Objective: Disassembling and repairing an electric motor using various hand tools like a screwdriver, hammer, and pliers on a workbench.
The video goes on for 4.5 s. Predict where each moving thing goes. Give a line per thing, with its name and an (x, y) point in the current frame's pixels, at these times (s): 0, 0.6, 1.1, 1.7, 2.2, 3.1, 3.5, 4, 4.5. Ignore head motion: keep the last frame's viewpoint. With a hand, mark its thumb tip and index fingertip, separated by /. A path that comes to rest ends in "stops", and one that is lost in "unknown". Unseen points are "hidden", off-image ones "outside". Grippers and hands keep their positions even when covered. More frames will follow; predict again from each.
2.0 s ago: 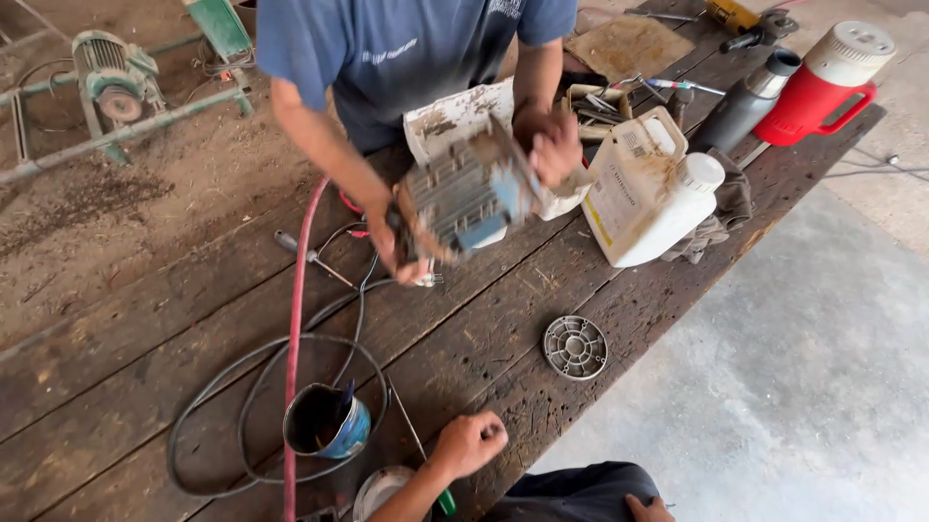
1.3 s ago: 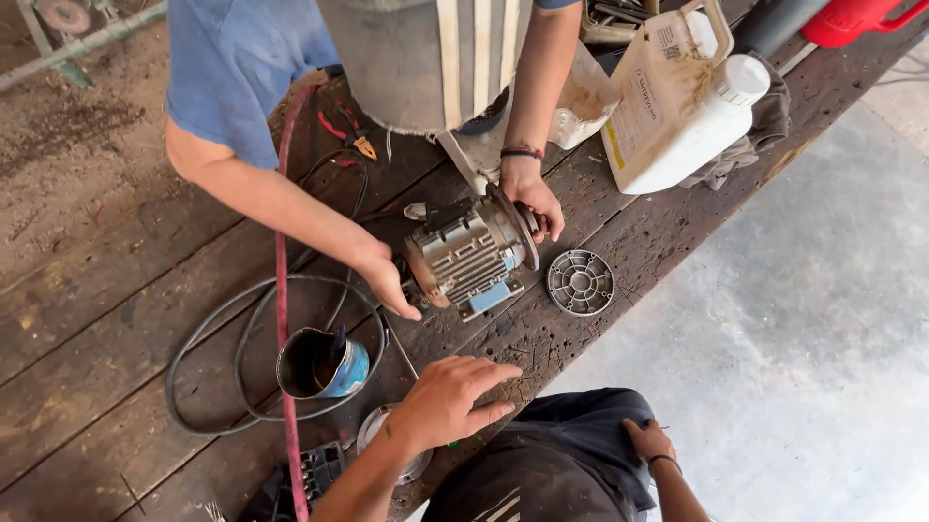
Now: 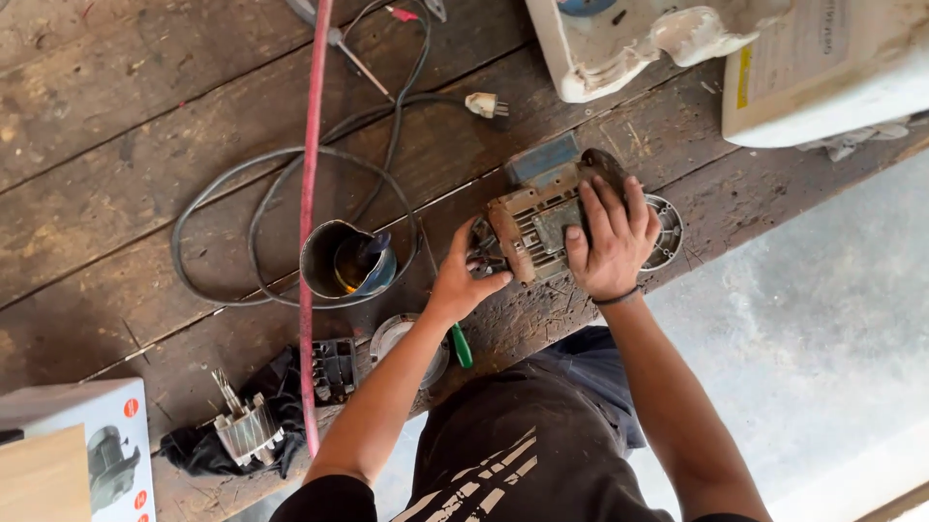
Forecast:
finned electric motor: (555, 220) (555, 222) (552, 217) (563, 214) (578, 220) (568, 229) (575, 226) stops
left hand: (514, 275)/(479, 213) (496, 263)/(473, 218) (511, 286)/(473, 212) (527, 277)/(503, 249) (531, 308)/(543, 319) (498, 266)/(494, 241) (507, 254)/(501, 254) (507, 280)/(506, 270) (493, 291)/(491, 249)
right hand: (569, 229)/(580, 184) (569, 229)/(579, 186) (567, 229)/(578, 186) (575, 212)/(578, 172) (592, 227)/(587, 189) (589, 227)/(586, 195) (582, 250)/(592, 211) (537, 322)/(548, 298) (528, 309)/(533, 295)

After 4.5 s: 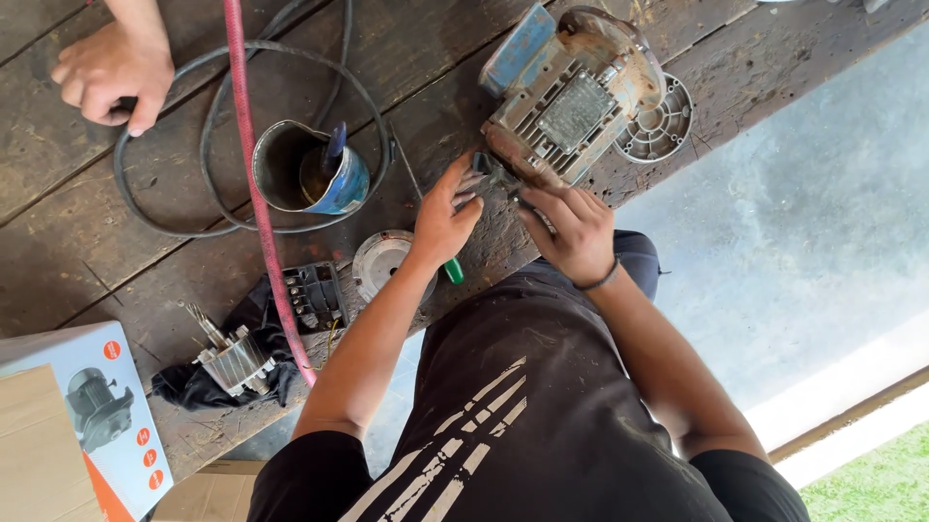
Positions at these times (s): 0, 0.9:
green-handled screwdriver: (433, 226) (565, 293)
left hand: (478, 198)/(472, 150) (527, 275)/(536, 265)
right hand: (516, 211)/(520, 195) (581, 365)/(569, 284)

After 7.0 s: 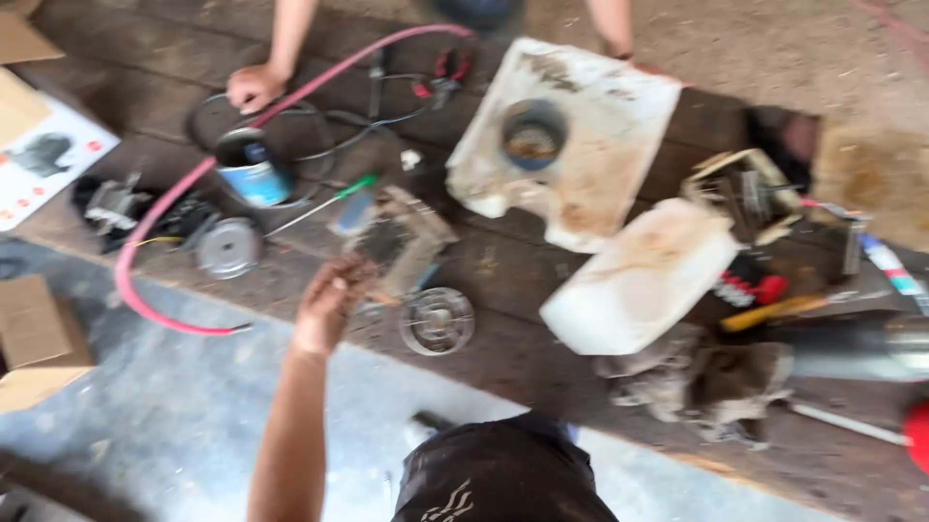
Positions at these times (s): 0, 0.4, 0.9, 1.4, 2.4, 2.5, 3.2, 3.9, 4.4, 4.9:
finned electric motor: (395, 244) (397, 184) (399, 192) (379, 197) (355, 197) (354, 193) (348, 186) (348, 186) (348, 186) (362, 177)
flat steel chisel: hidden (482, 323) (390, 311) (345, 306) (369, 296) (365, 298) (362, 290) (353, 282) (370, 294) (367, 311)
left hand: (348, 277)/(355, 256) (315, 255)/(325, 244) (337, 226)/(359, 218) (326, 220)/(363, 218) (317, 223)/(349, 220) (315, 222)/(349, 222) (333, 247)/(345, 245) (345, 251)/(358, 259) (346, 248)/(370, 248) (345, 227)/(363, 221)
right hand: (875, 259)/(864, 253) (506, 373)/(509, 362) (399, 346)/(409, 340) (339, 343)/(346, 343) (360, 341)/(368, 344) (358, 341)/(365, 343) (352, 332)/(365, 337) (356, 321)/(364, 332) (366, 332)/(376, 345) (364, 348)/(375, 356)

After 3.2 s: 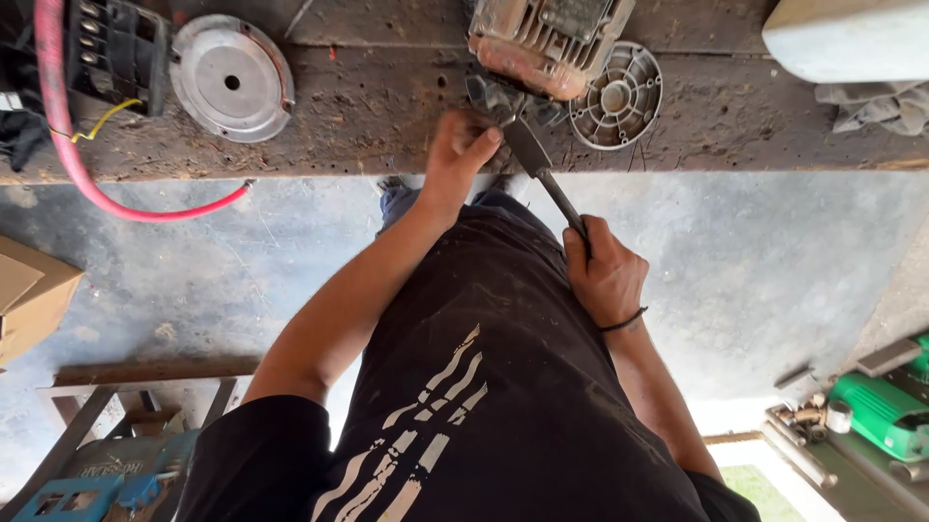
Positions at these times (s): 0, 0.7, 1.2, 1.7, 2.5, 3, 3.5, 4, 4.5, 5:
finned electric motor: (552, 32) (552, 32) (552, 32) outside (585, 4) (544, 72) (494, 109) (484, 116) (480, 114) (476, 118)
flat steel chisel: (544, 174) (551, 169) (568, 175) (560, 196) (562, 191) (510, 190) (518, 192) (497, 175) stops
left hand: (488, 134)/(485, 124) (532, 131)/(536, 135) (519, 127)/(502, 113) (494, 96)/(482, 77) (480, 90)/(488, 132) (469, 102)/(481, 118) (468, 106)/(476, 129) stops
right hand: (569, 230)/(580, 228) (588, 216)/(591, 224) (599, 223)/(605, 231) (586, 240)/(596, 243) (575, 248)/(587, 238) (501, 246)/(488, 237) (487, 256)/(488, 238) (477, 240)/(473, 234) (477, 239)/(471, 239) (476, 239)/(469, 232)

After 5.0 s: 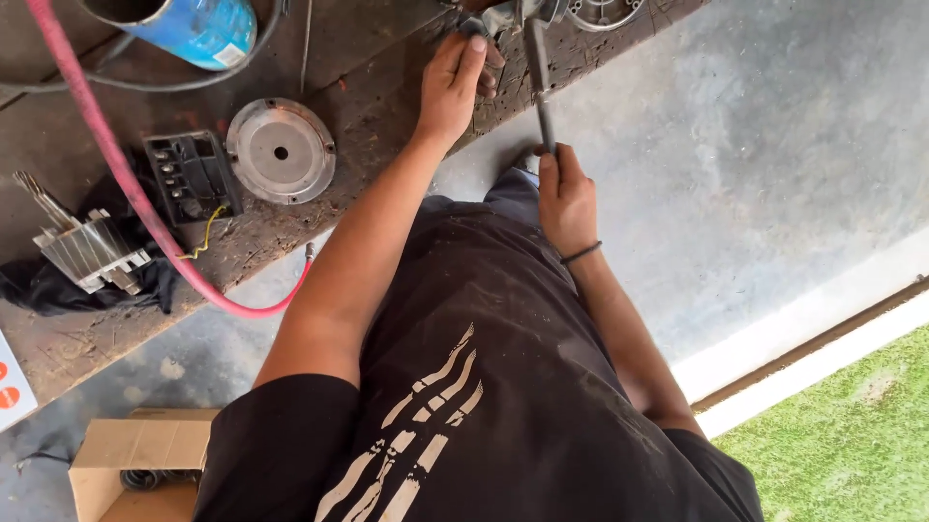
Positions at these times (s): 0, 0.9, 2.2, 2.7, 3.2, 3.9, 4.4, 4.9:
finned electric motor: (505, 10) (510, 3) (504, 10) (506, 3) (505, 3) outside outside outside
flat steel chisel: (541, 93) (534, 101) (560, 87) (556, 85) (556, 87) (565, 83) (548, 128) (579, 93)
left hand: (480, 40)/(498, 58) (480, 42)/(499, 60) (479, 45)/(490, 50) (480, 45)/(490, 52) (480, 47)/(490, 56) (483, 51)/(483, 50) (484, 49)/(478, 21) (478, 50)/(480, 45)
right hand: (554, 157)/(543, 159) (551, 169)/(544, 170) (551, 156)/(530, 156) (553, 155)/(532, 155) (554, 156)/(533, 162) (577, 157)/(554, 158) (562, 184)/(547, 183) (589, 158)/(559, 162)

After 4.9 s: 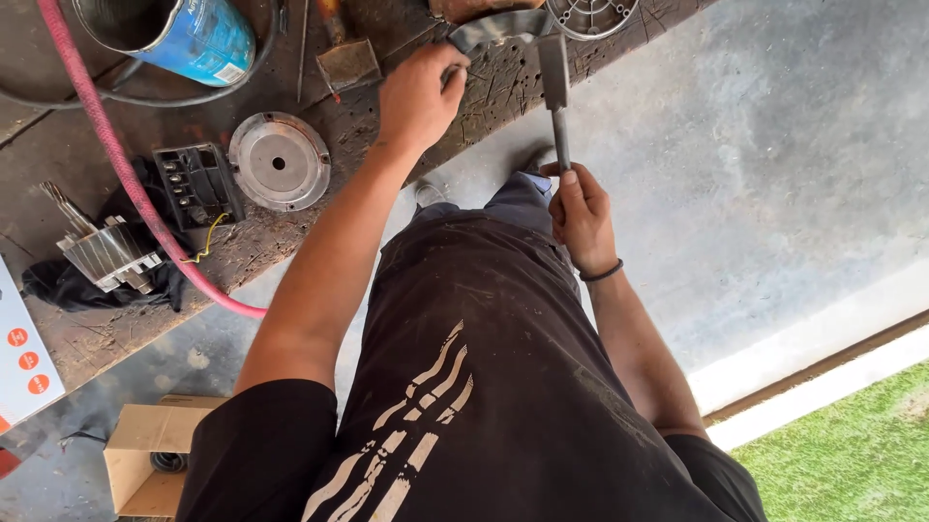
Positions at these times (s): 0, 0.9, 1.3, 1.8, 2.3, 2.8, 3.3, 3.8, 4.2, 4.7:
finned electric motor: (491, 13) (494, 30) (493, 27) (490, 32) (489, 17) outside outside outside outside outside
flat steel chisel: (557, 107) (521, 105) (539, 104) (538, 105) (517, 101) (589, 111) (647, 1) outside outside outside
left hand: (461, 66)/(464, 61) (467, 58)/(464, 53) (464, 59)/(459, 51) (458, 61)/(454, 49) (461, 62)/(458, 51) (474, 73)/(474, 32) (502, 70)/(502, 64) (509, 50)/(511, 51) (505, 40)/(517, 51) (499, 44)/(507, 44)
right hand: (567, 172)/(540, 174) (536, 177)/(545, 139) (539, 177)/(552, 138) (545, 176)/(556, 138) (536, 172)/(544, 133) (579, 175)/(580, 155) (649, 72)/(637, 67) (640, 36)/(630, 32) outside outside

